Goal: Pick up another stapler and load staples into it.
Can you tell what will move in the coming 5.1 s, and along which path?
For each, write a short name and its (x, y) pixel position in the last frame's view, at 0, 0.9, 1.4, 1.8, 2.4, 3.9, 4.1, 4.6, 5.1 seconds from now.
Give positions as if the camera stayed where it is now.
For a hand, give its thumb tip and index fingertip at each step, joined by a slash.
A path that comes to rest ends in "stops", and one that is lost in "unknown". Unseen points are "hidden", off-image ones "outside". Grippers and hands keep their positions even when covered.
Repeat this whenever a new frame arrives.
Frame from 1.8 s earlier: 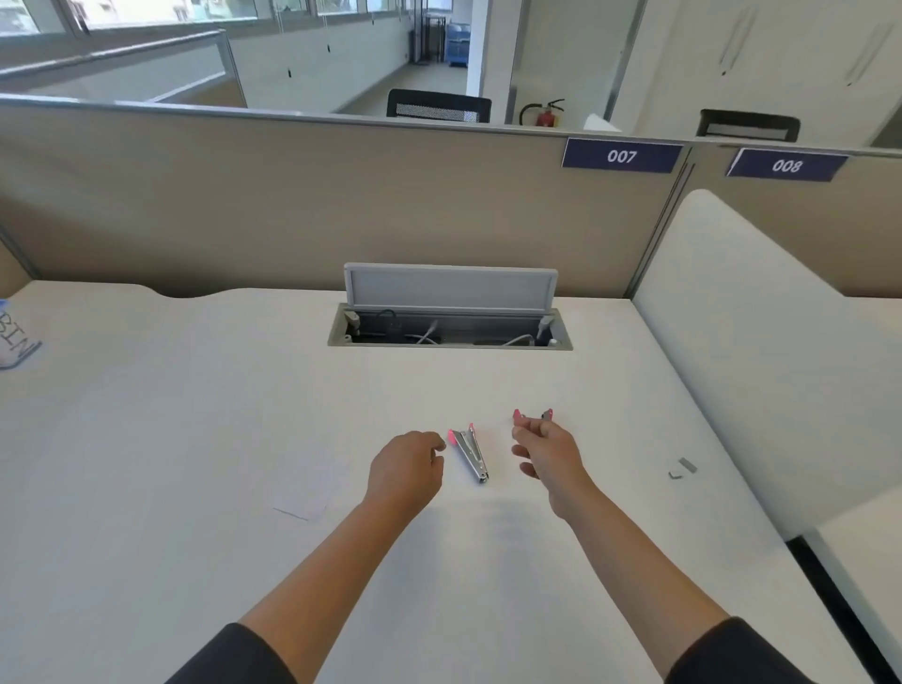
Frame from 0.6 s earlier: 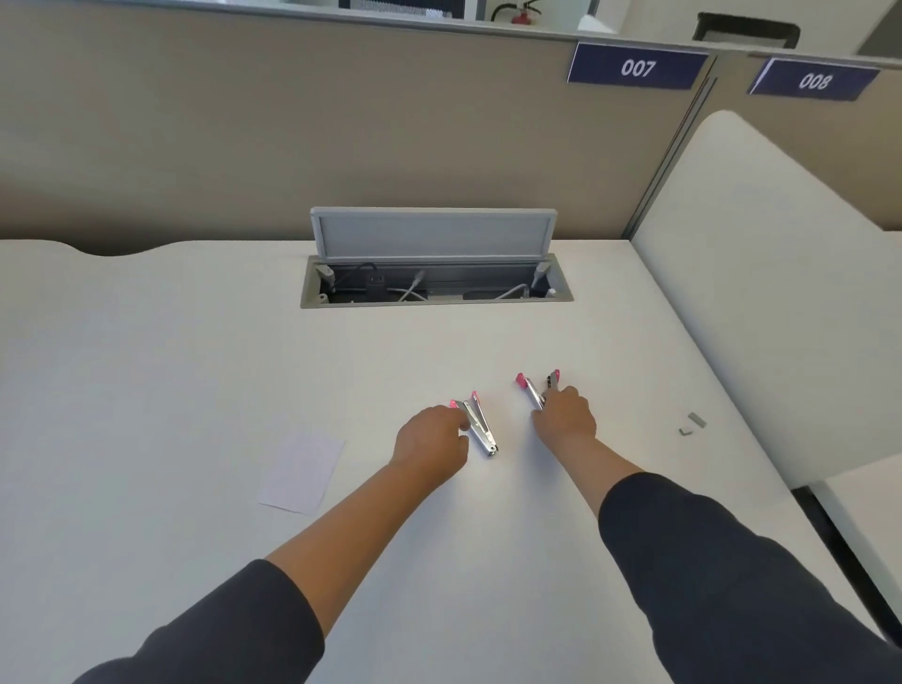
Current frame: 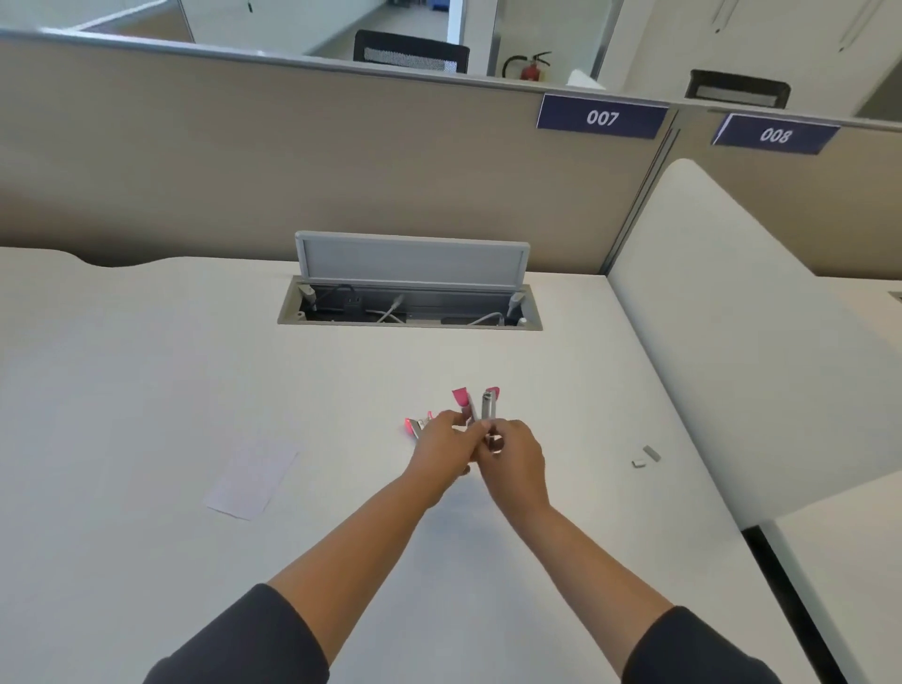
silver stapler with dark pink tips: (481, 416) (457, 474) (469, 492) (474, 497) (488, 481) (489, 473) (481, 472) (458, 480) (454, 484)
short strip of staples: (637, 464) (637, 464) (637, 464) (637, 464) (637, 464) (607, 443) hidden hidden hidden
left hand: (485, 422)/(474, 421) (470, 415)/(487, 435) (506, 427)/(491, 463) (512, 424)/(490, 463) (492, 456)/(485, 486) (480, 464)/(478, 481) (474, 458)/(470, 479) (465, 458)/(463, 479) (464, 464)/(465, 483)
right hand: (475, 434)/(472, 430) (503, 388)/(485, 395) (510, 403)/(500, 422) (515, 410)/(508, 432) (536, 423)/(528, 438) (610, 450)/(605, 445) (513, 454)/(507, 447) (482, 466)/(477, 455) (473, 467)/(471, 455)

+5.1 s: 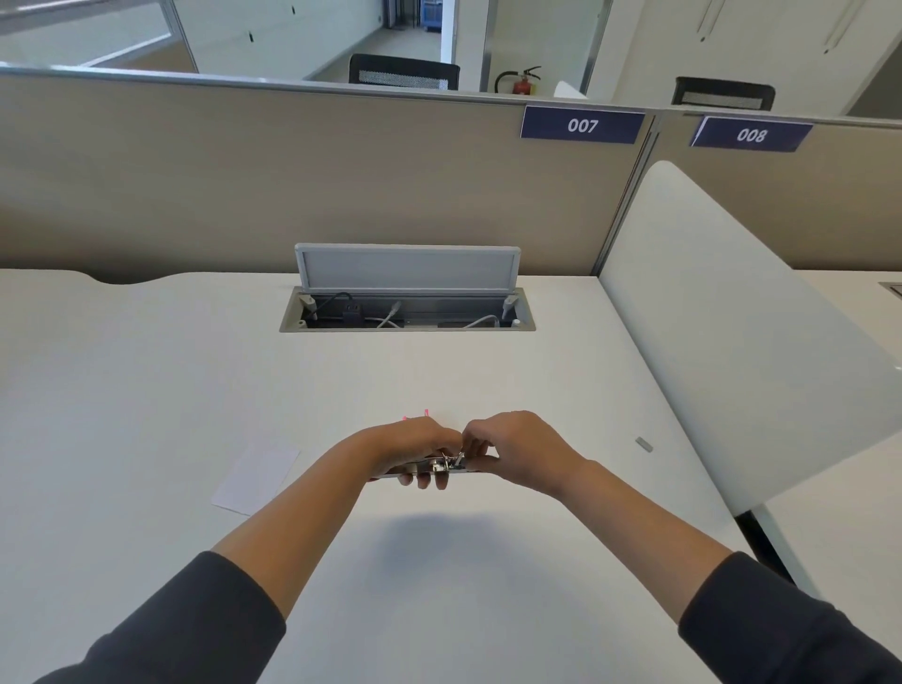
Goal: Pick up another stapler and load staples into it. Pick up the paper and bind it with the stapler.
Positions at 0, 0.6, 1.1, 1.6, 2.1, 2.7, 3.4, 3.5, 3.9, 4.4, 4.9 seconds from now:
silver stapler with dark pink tips: (441, 464) (437, 459) (436, 447) (440, 455) (432, 479) (489, 446) (482, 450) (464, 453) (407, 458) (327, 492) (314, 497)
small white paper: (255, 478) (255, 478) (255, 478) (255, 478) (255, 478) (255, 478) (255, 478) (255, 478) (255, 478) (259, 480) (278, 462)
left hand: (456, 454)/(458, 472) (447, 451)/(439, 469) (450, 441)/(431, 452) (455, 447)/(435, 465) (455, 420)/(459, 470) (466, 424)/(493, 465) (472, 465)/(487, 463) (463, 467)/(478, 462) (366, 486)/(374, 493) (251, 485)/(222, 475) (256, 488)/(252, 473)
right hand: (466, 457)/(463, 446) (498, 460)/(485, 453) (483, 445)/(472, 440) (486, 439)/(474, 434) (493, 428)/(479, 425) (547, 404)/(495, 411) (522, 395)/(462, 417) (472, 406)/(435, 436) (405, 421)/(391, 434) (311, 476)/(310, 477) (291, 484)/(295, 483)

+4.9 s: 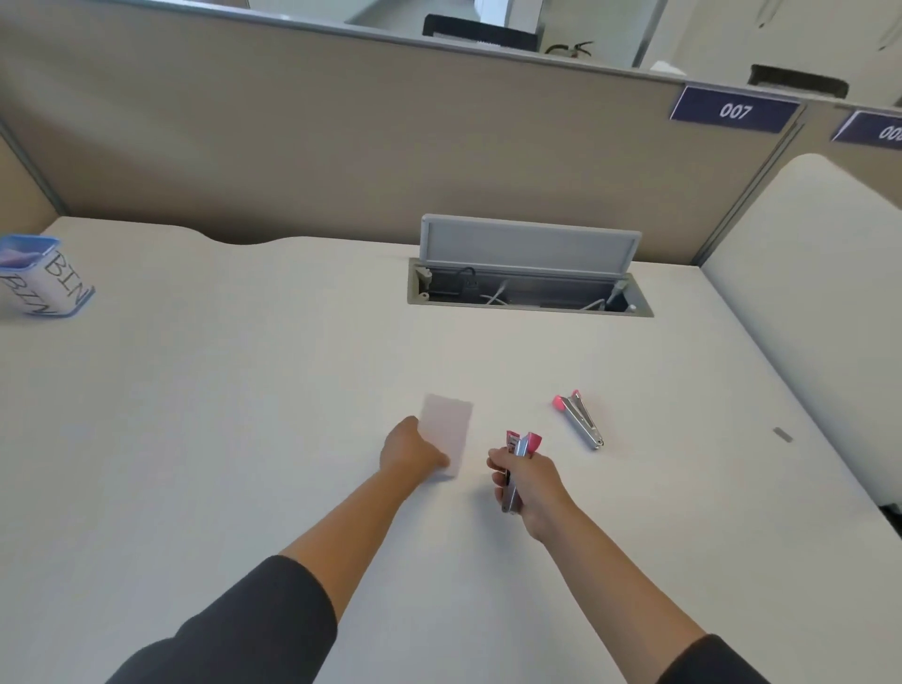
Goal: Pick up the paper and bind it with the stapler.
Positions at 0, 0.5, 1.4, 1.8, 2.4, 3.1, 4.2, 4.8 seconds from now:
silver stapler with dark pink tips: (517, 470) (523, 419) (536, 409) (527, 411) (526, 409) (504, 440) (501, 445) (515, 432)
small white paper: (444, 433) (460, 408) (461, 420) (459, 419) (467, 409) (458, 372) (484, 390) (474, 403)
left hand: (436, 458)/(426, 443) (444, 419)/(448, 404) (444, 411)/(454, 394) (444, 415)/(457, 394) (471, 374)/(464, 375) (441, 389)/(445, 374) (461, 407)/(449, 394) (459, 413)/(452, 398)
right hand: (489, 456)/(496, 456) (483, 413)/(487, 403) (504, 412)/(493, 398) (480, 398)/(486, 399) (482, 391)/(489, 396) (487, 391)/(474, 409) (469, 396)/(464, 403) (486, 380)/(480, 398)

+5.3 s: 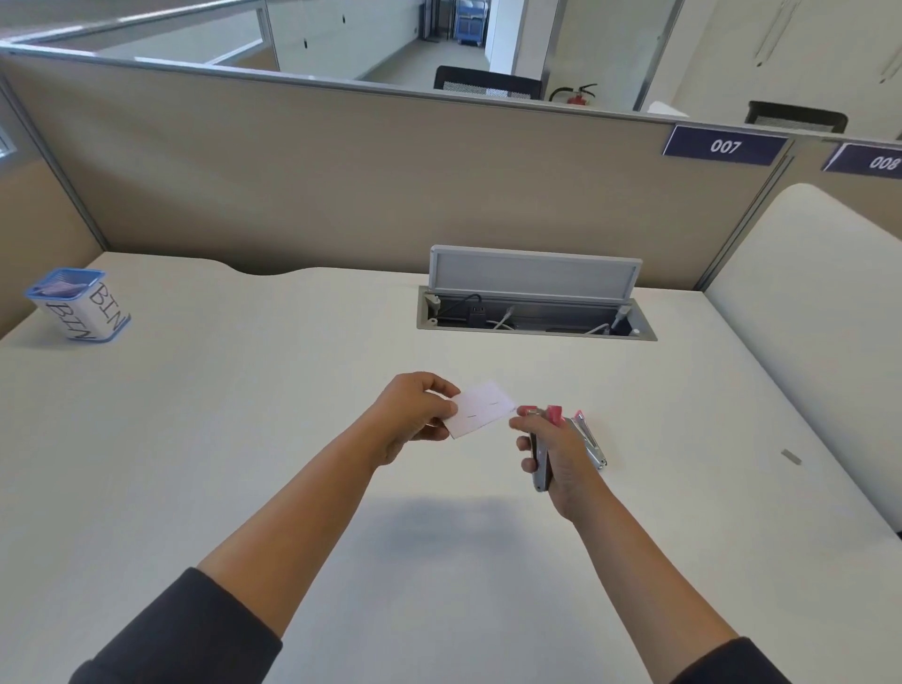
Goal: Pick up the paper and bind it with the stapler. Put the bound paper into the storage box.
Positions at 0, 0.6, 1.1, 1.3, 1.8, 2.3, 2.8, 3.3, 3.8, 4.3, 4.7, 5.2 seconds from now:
silver stapler with dark pink tips: (540, 447) (550, 423) (643, 470) (650, 467) (625, 445) stops
small white paper: (479, 408) (493, 400) (437, 444) (450, 449) (467, 436) (530, 391) (516, 416) (611, 424) (478, 416) (84, 338) outside outside
left hand: (450, 411)/(458, 401) (465, 374)/(475, 399) (422, 459)/(427, 455) (432, 467)/(437, 463) (446, 455)/(454, 450) (500, 393)/(511, 393) (500, 393)/(506, 389) (516, 393)/(538, 401) (408, 408)/(406, 404) (120, 362)/(111, 361) (9, 302)/outside outside/(7, 247)
right hand: (511, 422)/(515, 414) (512, 407)/(527, 419) (634, 463)/(636, 459) (641, 461)/(658, 471) (616, 413)/(639, 408) (542, 375)/(542, 372) (560, 380)/(548, 389) (593, 383)/(597, 393) (487, 365)/(491, 376) (220, 331)/(207, 338) (142, 294)/(135, 295) (162, 279)/(152, 280)

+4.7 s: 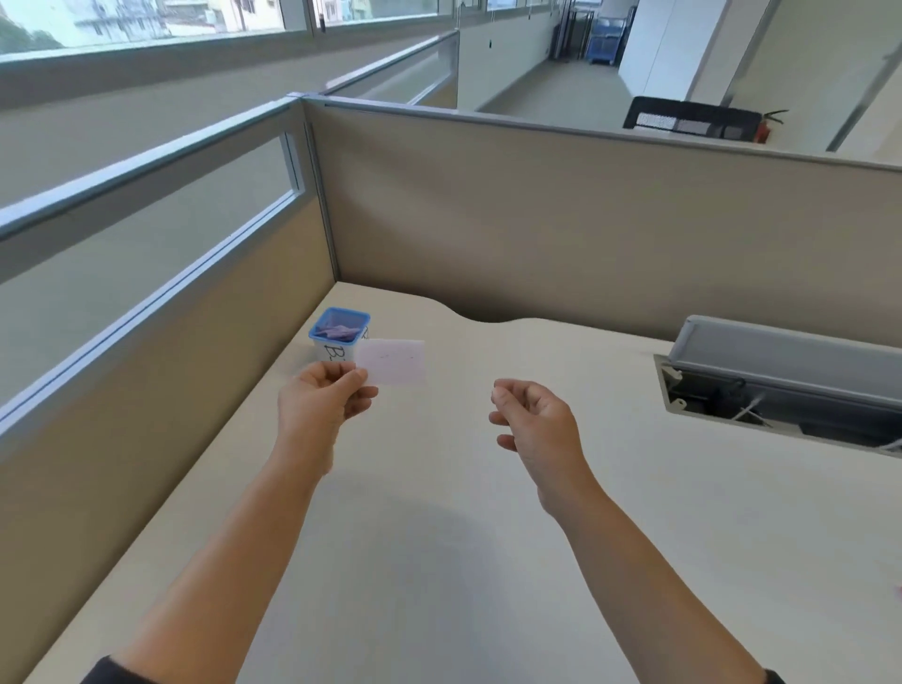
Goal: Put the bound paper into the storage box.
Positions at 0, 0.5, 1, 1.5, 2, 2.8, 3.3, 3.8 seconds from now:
small white paper: (389, 362) (333, 297) (350, 321) (352, 331) (355, 344) hidden hidden hidden
left hand: (360, 374)/(357, 374) (306, 293)/(319, 297) (323, 323)/(338, 325) (351, 324)/(366, 310) (542, 485)/(570, 475) outside outside outside
right hand: (498, 387)/(492, 387) (463, 349)/(457, 350) (478, 342)/(469, 345) (502, 346)/(494, 348) (672, 475)/(656, 473) outside outside outside

